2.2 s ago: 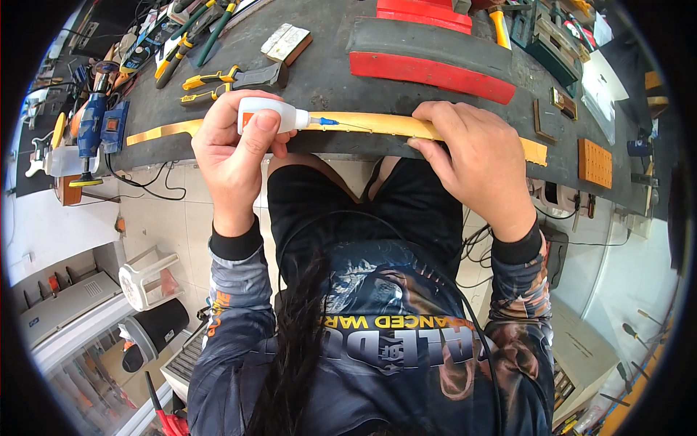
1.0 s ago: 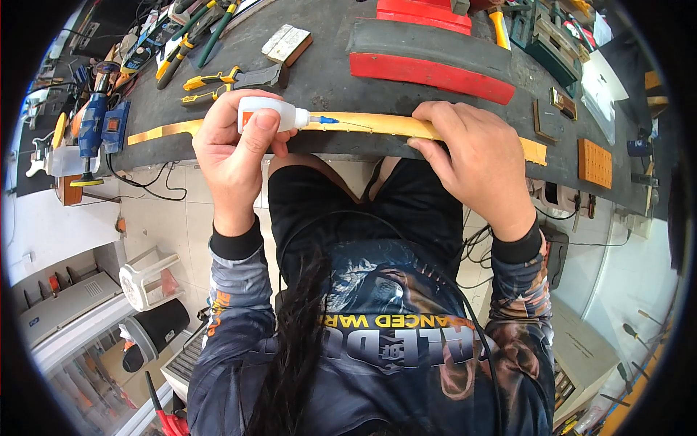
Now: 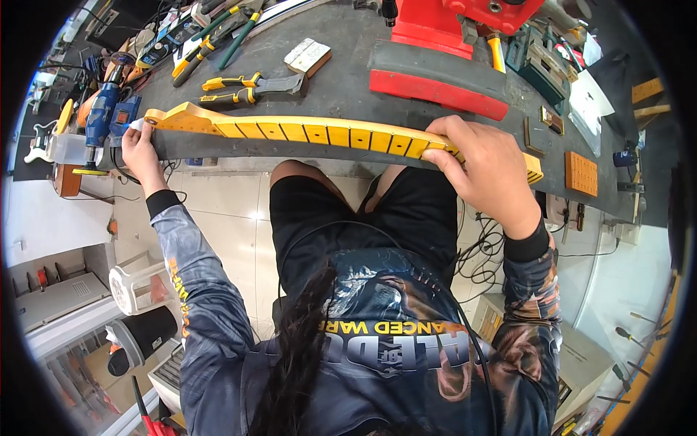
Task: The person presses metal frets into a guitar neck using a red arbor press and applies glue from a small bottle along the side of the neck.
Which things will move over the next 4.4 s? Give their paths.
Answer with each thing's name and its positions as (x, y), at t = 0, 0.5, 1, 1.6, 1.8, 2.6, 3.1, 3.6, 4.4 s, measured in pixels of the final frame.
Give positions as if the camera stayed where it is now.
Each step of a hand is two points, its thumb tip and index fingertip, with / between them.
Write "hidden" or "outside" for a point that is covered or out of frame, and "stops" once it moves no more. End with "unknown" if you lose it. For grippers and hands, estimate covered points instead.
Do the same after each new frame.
yellow guitar neck: (351, 134) (377, 144) (410, 113) (421, 74) (422, 63) (410, 56) stops
steel press lever with brown leather grip: hidden hidden hidden hidden hidden hidden outside hidden (604, 137)
left hand: (143, 121)/(138, 121) (129, 125)/(118, 128) (330, 127)/(326, 68) (351, 89)/(338, 43) (352, 77)/(335, 38) (341, 64)/(331, 27) (344, 67)/(332, 31) (341, 67)/(329, 31) (339, 67)/(327, 31)
right hand: (431, 154)/(441, 138) (468, 164)/(469, 155) (495, 137)/(494, 129) (503, 116)/(509, 76) (498, 103)/(506, 57) (537, 45)/(522, 40) unknown

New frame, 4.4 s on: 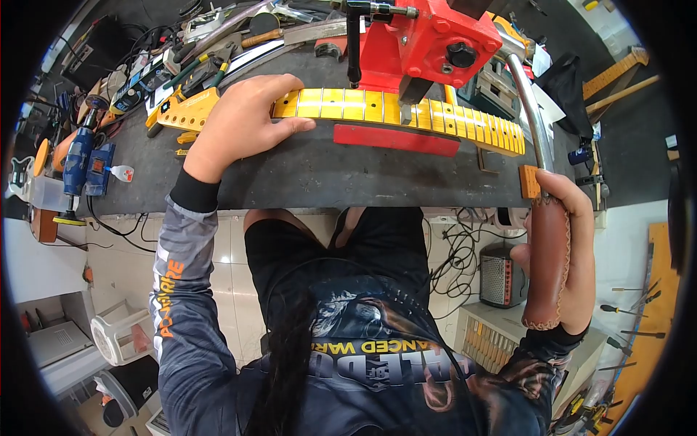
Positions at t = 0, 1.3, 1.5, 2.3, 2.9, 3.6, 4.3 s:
steel press lever with brown leather grip: (543, 163) (496, 159) (496, 155) (484, 156) (485, 147) (486, 142) (482, 152)
black ratchet wrench: (354, 44) (354, 44) (354, 44) (354, 44) outside (352, 22) (347, 49)
left hand: (307, 124)/(295, 89) (309, 125)/(296, 91) (309, 124)/(295, 91) (333, 78)/(333, 63) outside (338, 140)/(357, 100) (370, 210)/(353, 174)
right hand: (511, 251)/(540, 177) (460, 184)/(469, 176) (458, 186)/(469, 181) (447, 174)/(460, 169) (445, 177)/(457, 172) (445, 176)/(457, 171) (477, 192)/(457, 179)

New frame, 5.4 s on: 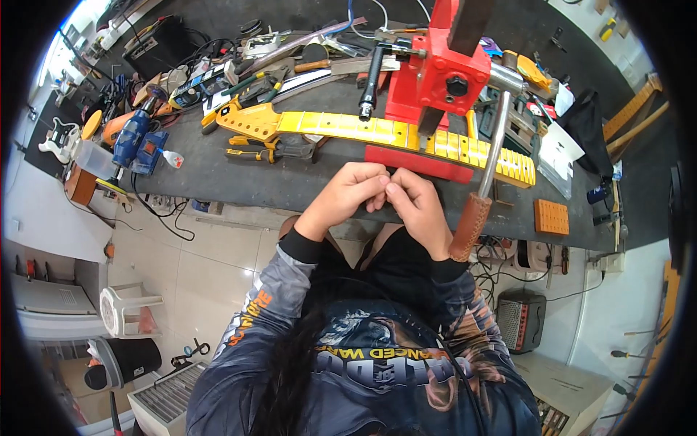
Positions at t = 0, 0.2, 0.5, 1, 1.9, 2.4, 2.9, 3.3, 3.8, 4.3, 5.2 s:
left hand: (386, 178)/(382, 197) (387, 179)/(381, 199) (386, 179)/(382, 200) (391, 188)/(384, 204) (394, 204)/(382, 208) stops

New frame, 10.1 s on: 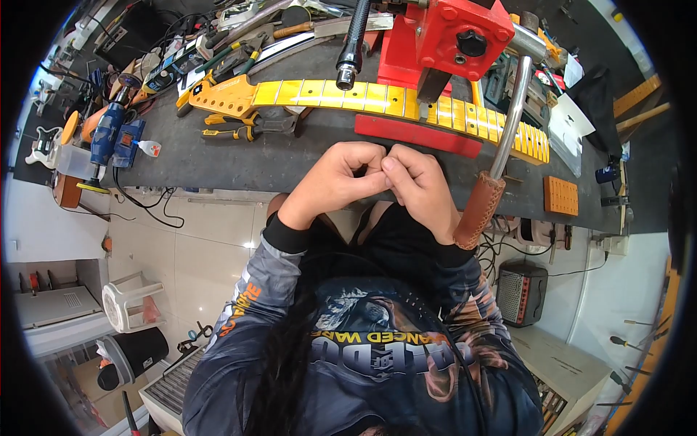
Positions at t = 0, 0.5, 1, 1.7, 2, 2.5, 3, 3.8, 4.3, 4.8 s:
left hand: (390, 177)/(375, 182) (391, 179)/(374, 183) (390, 178)/(371, 182) (392, 177)/(371, 183) (391, 178)/(368, 182) (391, 180)/(368, 183) (389, 178)/(369, 183) (390, 179)/(373, 182) (360, 210)/(334, 210) unknown
right hand: (383, 163)/(392, 177) (383, 163)/(391, 177) (383, 163)/(390, 176) (381, 163)/(391, 177) (381, 164)/(391, 177) (382, 163)/(391, 177) (383, 163)/(390, 176) (383, 165)/(391, 177) (368, 255)/(374, 203) unknown

